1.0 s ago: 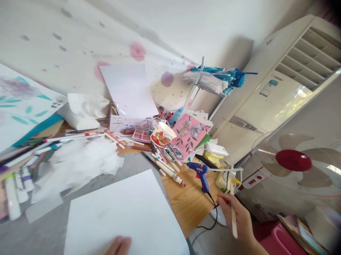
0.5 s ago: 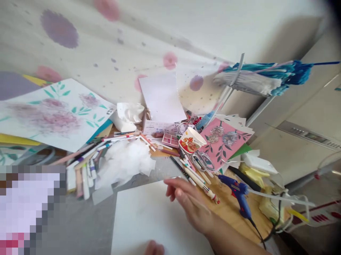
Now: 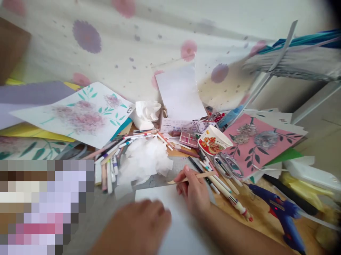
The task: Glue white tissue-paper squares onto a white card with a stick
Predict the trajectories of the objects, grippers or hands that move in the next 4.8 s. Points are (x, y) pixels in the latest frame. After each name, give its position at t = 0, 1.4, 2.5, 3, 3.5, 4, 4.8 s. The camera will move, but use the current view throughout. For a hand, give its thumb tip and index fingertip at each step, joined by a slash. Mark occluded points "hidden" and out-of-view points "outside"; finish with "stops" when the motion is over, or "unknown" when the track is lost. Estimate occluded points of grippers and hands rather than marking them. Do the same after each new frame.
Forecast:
wooden craft stick: (192, 178) (180, 175) (177, 177) (175, 180) (174, 181) (181, 173) (171, 180)
white tissue-paper square: hidden (157, 197) (160, 205) (159, 206) (158, 207) (157, 199) (159, 205)
left hand: (146, 205)/(156, 205) (147, 195)/(152, 198) (157, 199)/(156, 205) (155, 200)/(156, 206) (153, 197)/(156, 202) (147, 193)/(149, 199) (150, 205)/(152, 212)
right hand: (183, 165)/(176, 181) (169, 178)/(173, 182) (168, 179)/(171, 191) (165, 183)/(169, 196) (166, 182)/(170, 194) (176, 168)/(173, 180) (163, 181)/(165, 193)

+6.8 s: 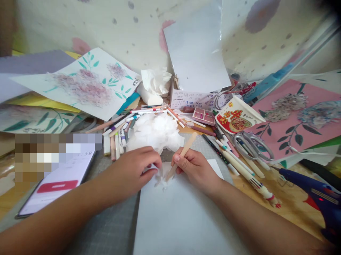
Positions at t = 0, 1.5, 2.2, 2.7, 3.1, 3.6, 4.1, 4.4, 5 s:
wooden craft stick: (182, 156) (196, 149) (168, 220) (168, 208) (168, 206) (200, 185) (202, 170) (196, 171) (193, 173)
white tissue-paper square: hidden (153, 202) (157, 189) (157, 186) (160, 188) (163, 187) (169, 192) (168, 191) (164, 191)
left hand: (152, 167)/(156, 170) (149, 197)/(147, 200) (155, 185)/(157, 191) (153, 190)/(163, 189) (156, 189)/(160, 195) (154, 183)/(160, 187) (155, 199)/(161, 199) (159, 187)/(157, 199) (154, 186)/(155, 194)
right hand: (173, 155)/(174, 166) (190, 143)/(185, 154) (167, 232)/(164, 227) (170, 220)/(162, 217) (167, 223)/(167, 224) (184, 186)/(182, 198) (189, 170)/(187, 181) (182, 172)/(186, 187) (181, 174)/(180, 190)

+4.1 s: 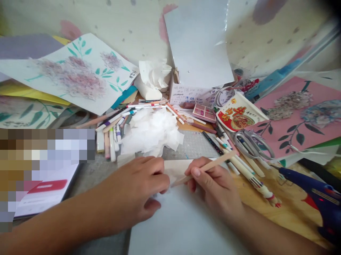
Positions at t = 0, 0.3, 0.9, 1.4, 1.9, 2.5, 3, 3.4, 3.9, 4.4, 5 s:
wooden craft stick: (204, 169) (197, 170) (194, 172) (192, 169) (205, 159) (202, 161) (204, 158) (205, 159) (229, 197) (169, 217) (167, 210)
white tissue-paper square: (167, 191) (167, 191) (163, 190) (163, 189) (156, 187) stops
white tissue-paper square: hidden hidden hidden hidden hidden hidden (150, 164) (138, 155) (169, 183) (168, 187) (166, 185)
left hand: (152, 198)/(159, 198) (156, 186)/(154, 198) (151, 185)/(153, 193) (156, 181)/(156, 187) (138, 146)/(136, 150) (139, 147)/(140, 152) (142, 155)/(138, 160) (138, 147)/(135, 150) (156, 190)/(155, 197) (154, 188)/(160, 196) (150, 190)/(156, 196)
right hand: (190, 169)/(187, 180) (182, 171)/(186, 187) (181, 174)/(179, 190) (180, 171)/(180, 185) (197, 154)/(192, 165) (193, 155)/(188, 166) (195, 154)/(190, 165) (195, 156)/(189, 166) (204, 196)/(194, 205) (164, 237)/(166, 225) (169, 222)/(165, 226)

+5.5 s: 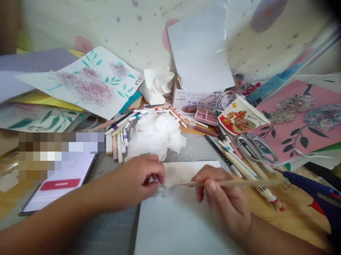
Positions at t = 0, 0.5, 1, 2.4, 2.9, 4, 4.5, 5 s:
wooden craft stick: (221, 183) (212, 166) (211, 166) (213, 184) (215, 188) (213, 209) (203, 230) (191, 228)
white tissue-paper square: hidden hidden hidden (181, 176) (182, 185) (166, 201) stops
left hand: (151, 180)/(156, 185) (149, 172)/(147, 167) (147, 171)/(150, 166) (178, 181)/(167, 184) (172, 183)/(173, 181) (160, 192)/(159, 198) (157, 195)/(159, 200) (158, 199)/(158, 207)
right hand: (208, 183)/(196, 191) (201, 164)/(193, 172) (199, 165)/(192, 174) (184, 186)/(193, 180) (190, 190)/(200, 188) (198, 209)/(202, 214) (190, 218)/(198, 234) (184, 220)/(197, 236)

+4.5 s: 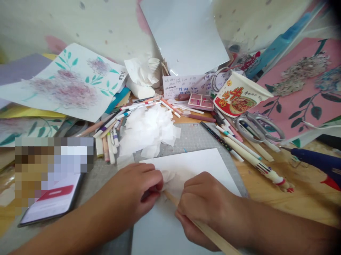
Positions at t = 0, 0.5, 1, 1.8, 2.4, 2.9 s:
wooden craft stick: (198, 223) (186, 222) (210, 192) (206, 187) (205, 190) (211, 186)
left hand: (152, 191)/(153, 197) (153, 195)/(153, 204) (153, 190)/(155, 192) (155, 191)/(158, 201) (154, 190)/(158, 192) (153, 187)/(156, 195)
right hand: (184, 212)/(192, 228) (177, 216)/(193, 229) (185, 190)/(198, 196) (183, 192)/(194, 194) (181, 200)/(192, 198) (190, 197)/(198, 194)

